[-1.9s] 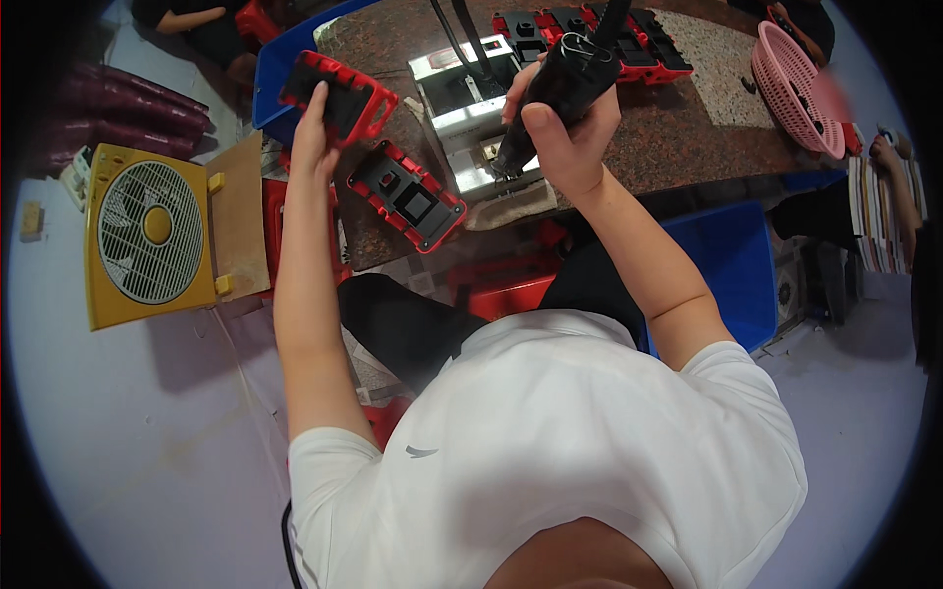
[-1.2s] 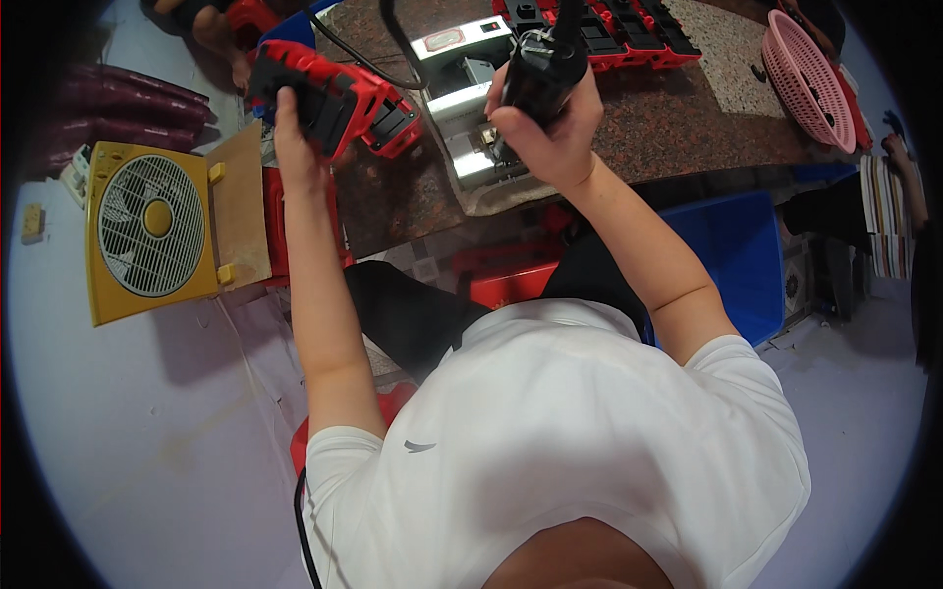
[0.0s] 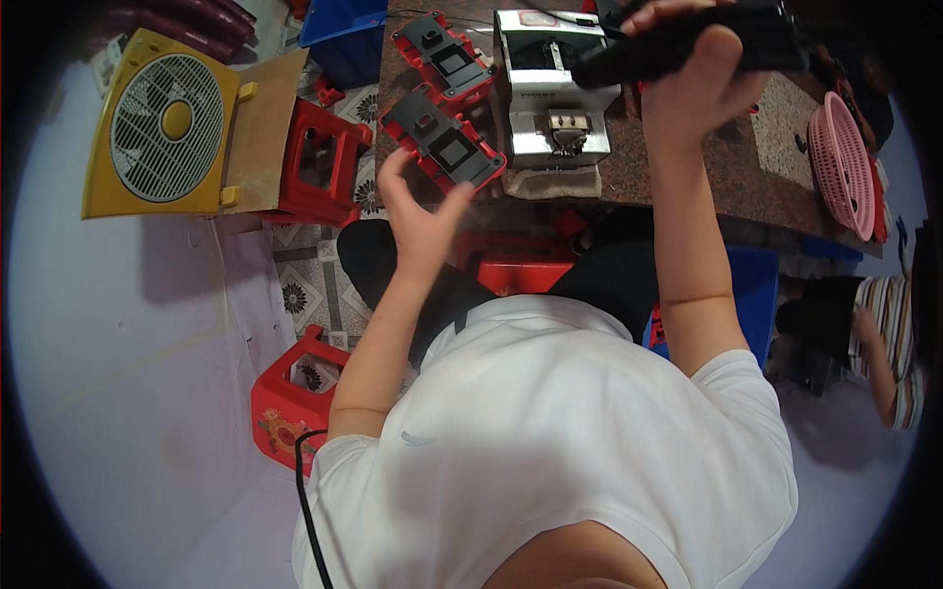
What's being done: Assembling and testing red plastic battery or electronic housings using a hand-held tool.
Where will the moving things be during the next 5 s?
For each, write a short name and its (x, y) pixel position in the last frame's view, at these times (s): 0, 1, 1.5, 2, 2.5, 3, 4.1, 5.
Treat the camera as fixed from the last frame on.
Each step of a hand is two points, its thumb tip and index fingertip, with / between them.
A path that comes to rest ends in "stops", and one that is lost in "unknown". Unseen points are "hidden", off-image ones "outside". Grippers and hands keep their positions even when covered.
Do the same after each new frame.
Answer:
black electric screwdriver: (685, 47) (657, 123) (689, 107) (633, 109) (599, 64) (534, 63) (616, 73) (452, 89)
left hand: (469, 186)/(419, 152) (419, 122)/(406, 106) (428, 133)/(404, 111) (438, 127)/(413, 110) (440, 128)/(415, 117) (443, 129)/(415, 118) (441, 129)/(414, 117) (450, 127)/(413, 112)
right hand: (734, 39)/outside (672, 89)/(656, 81) (696, 86)/(702, 52) (570, 110)/(625, 54) (586, 35)/(597, 4) (482, 71)/(509, 23) (582, 51)/(597, 25) (399, 140)/(406, 72)

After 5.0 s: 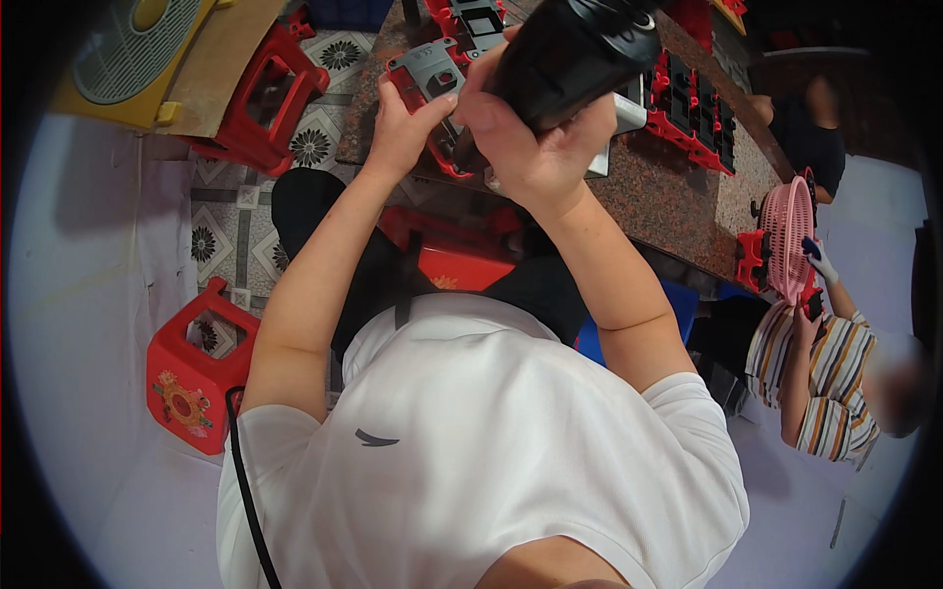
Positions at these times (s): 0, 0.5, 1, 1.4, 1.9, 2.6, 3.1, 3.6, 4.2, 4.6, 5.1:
black electric screwdriver: (553, 71) (675, 138) (651, 57) outside outside (673, 129) outside outside (656, 44) (674, 215) (659, 210)
red and black plastic housing: (436, 97) (443, 108) (439, 108) (451, 109) (455, 114) (443, 110) (451, 111) (462, 114) (424, 117) (435, 102) (345, 123)
red and black plastic housing: (471, 22) (471, 22) (471, 22) (471, 22) (471, 22) (471, 22) (471, 22) (471, 22) (471, 22) (471, 22) (414, 63)
left hand: (452, 98)/(413, 70) (448, 97)/(416, 71) (442, 99)/(410, 74) (449, 102)/(409, 72) (451, 100)/(413, 69) (446, 99)/(414, 70) (447, 100)/(409, 73) (446, 101)/(404, 68) (408, 111)/(394, 71) (437, 85)/(457, 46) (356, 99)/(374, 51)
right hand: (460, 98)/(505, 27) (647, 120)/(689, 88) (699, 3)/outside outside outside (649, 113)/(671, 79) outside outside (733, 25)/(707, 1) (708, 204)/(705, 176) (637, 207)/(648, 190)

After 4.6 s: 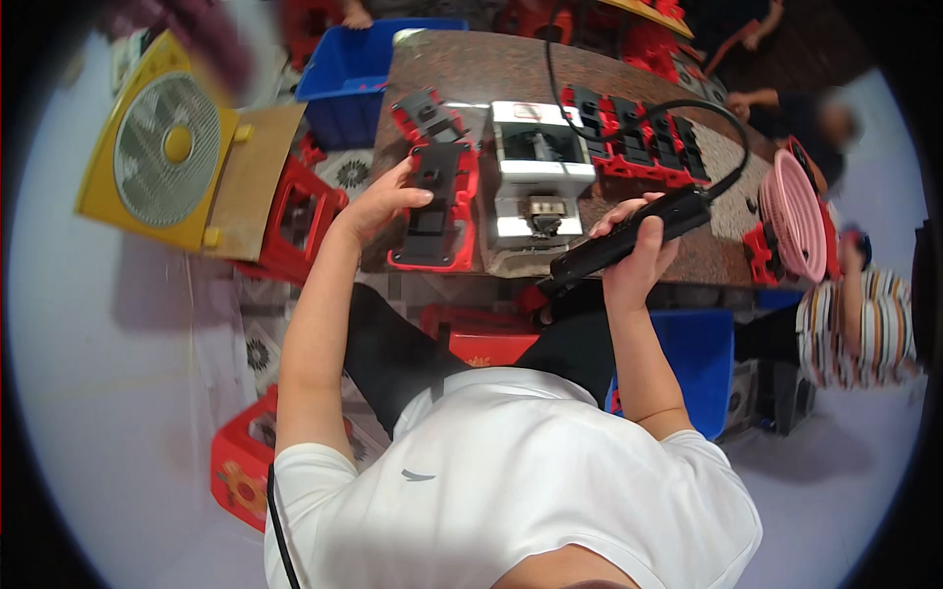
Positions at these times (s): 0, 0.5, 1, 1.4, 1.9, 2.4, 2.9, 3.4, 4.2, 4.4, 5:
black electric screwdriver: (631, 239) (630, 241) (600, 251) (581, 258) (597, 256) (616, 254) (668, 246) (651, 235) (625, 191) (619, 191) (603, 189)
red and black plastic housing: (438, 206) (369, 237) (611, 360) (656, 374) (656, 374) (656, 374) (656, 374) (656, 374) hidden hidden hidden
red and black plastic housing: (429, 119) (415, 180) (675, 314) (668, 338) (663, 354) (663, 354) (663, 354) (663, 354) hidden hidden hidden
red and black plastic housing: (657, 143) (657, 143) (657, 143) (657, 143) (660, 138) (692, 34) (406, 132) (377, 191) (444, 208) (437, 215) (452, 219)
red and black plastic housing: (687, 150) (687, 150) (687, 150) (687, 150) (681, 154) (723, 60) (464, 144) (455, 125) stops
left hand: (425, 195)/(437, 157) (368, 218)/(375, 176) (718, 353)/(722, 301) (689, 392)/(707, 370) (671, 179)/(674, 154) (698, 63)/(718, 17) (449, 191)/(457, 156) (415, 226)/(424, 182) (425, 170)/(420, 164) (412, 176)/(414, 174) (427, 186)/(420, 170)
right hand: (651, 216)/(648, 195) (605, 245)/(615, 227) (550, 247)/(575, 241) (582, 264)/(569, 248) (589, 267)/(592, 254) (604, 253)/(605, 239) (658, 222)/(661, 214) (637, 224)/(643, 209) (590, 187)/(620, 150) (578, 198)/(610, 154) (587, 199)/(589, 136)

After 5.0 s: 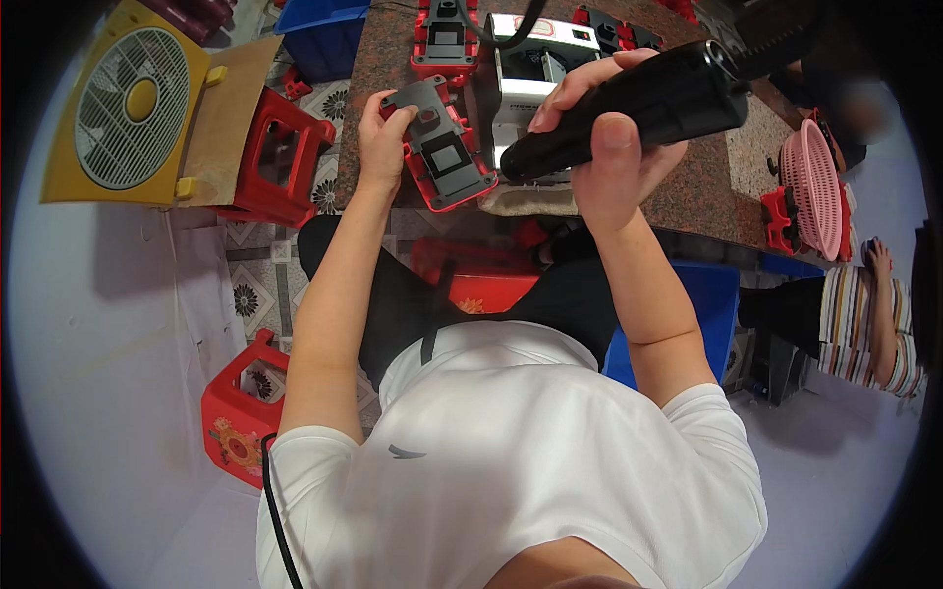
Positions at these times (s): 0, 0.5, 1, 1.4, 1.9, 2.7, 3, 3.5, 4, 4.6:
black electric screwdriver: (626, 110) (604, 111) (559, 89) (653, 131) (591, 106) (469, 92) (619, 111) (639, 124) (540, 36) (439, 6)
red and black plastic housing: (439, 143) (441, 143) (439, 141) (430, 138) (422, 139) (416, 136) (425, 141) (432, 139) (431, 138) (423, 135)
right hand: (604, 119)/(609, 45) (571, 123)/(583, 51) (484, 116)/(521, 52) (630, 122)/(663, 77) (609, 85)/(584, 36) (425, 134)/(443, 53) (588, 100)/(614, 54) (615, 106)/(652, 72) outside outside

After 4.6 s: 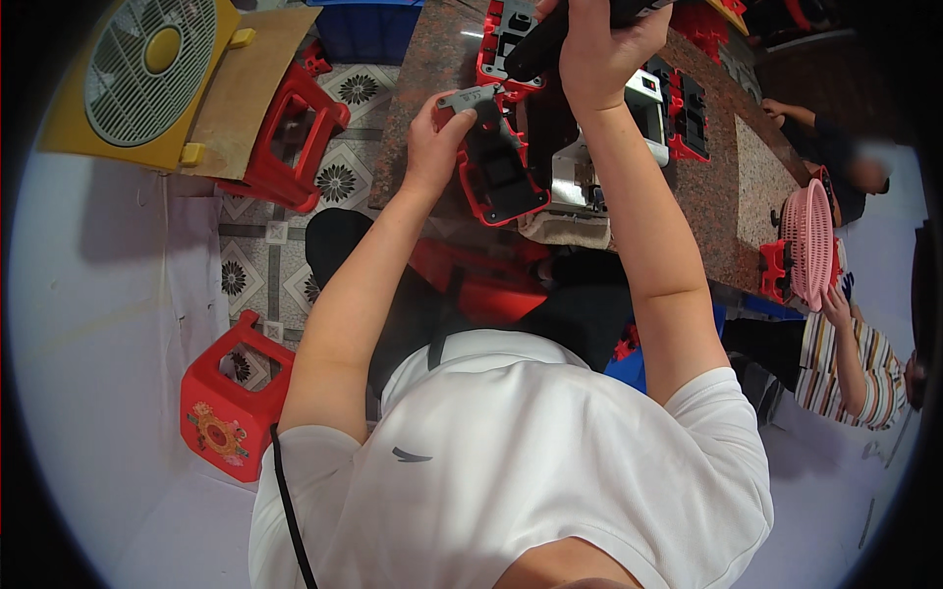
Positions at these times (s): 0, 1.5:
black electric screwdriver: (560, 32) (708, 144)
right hand: outside (676, 111)/(703, 106)

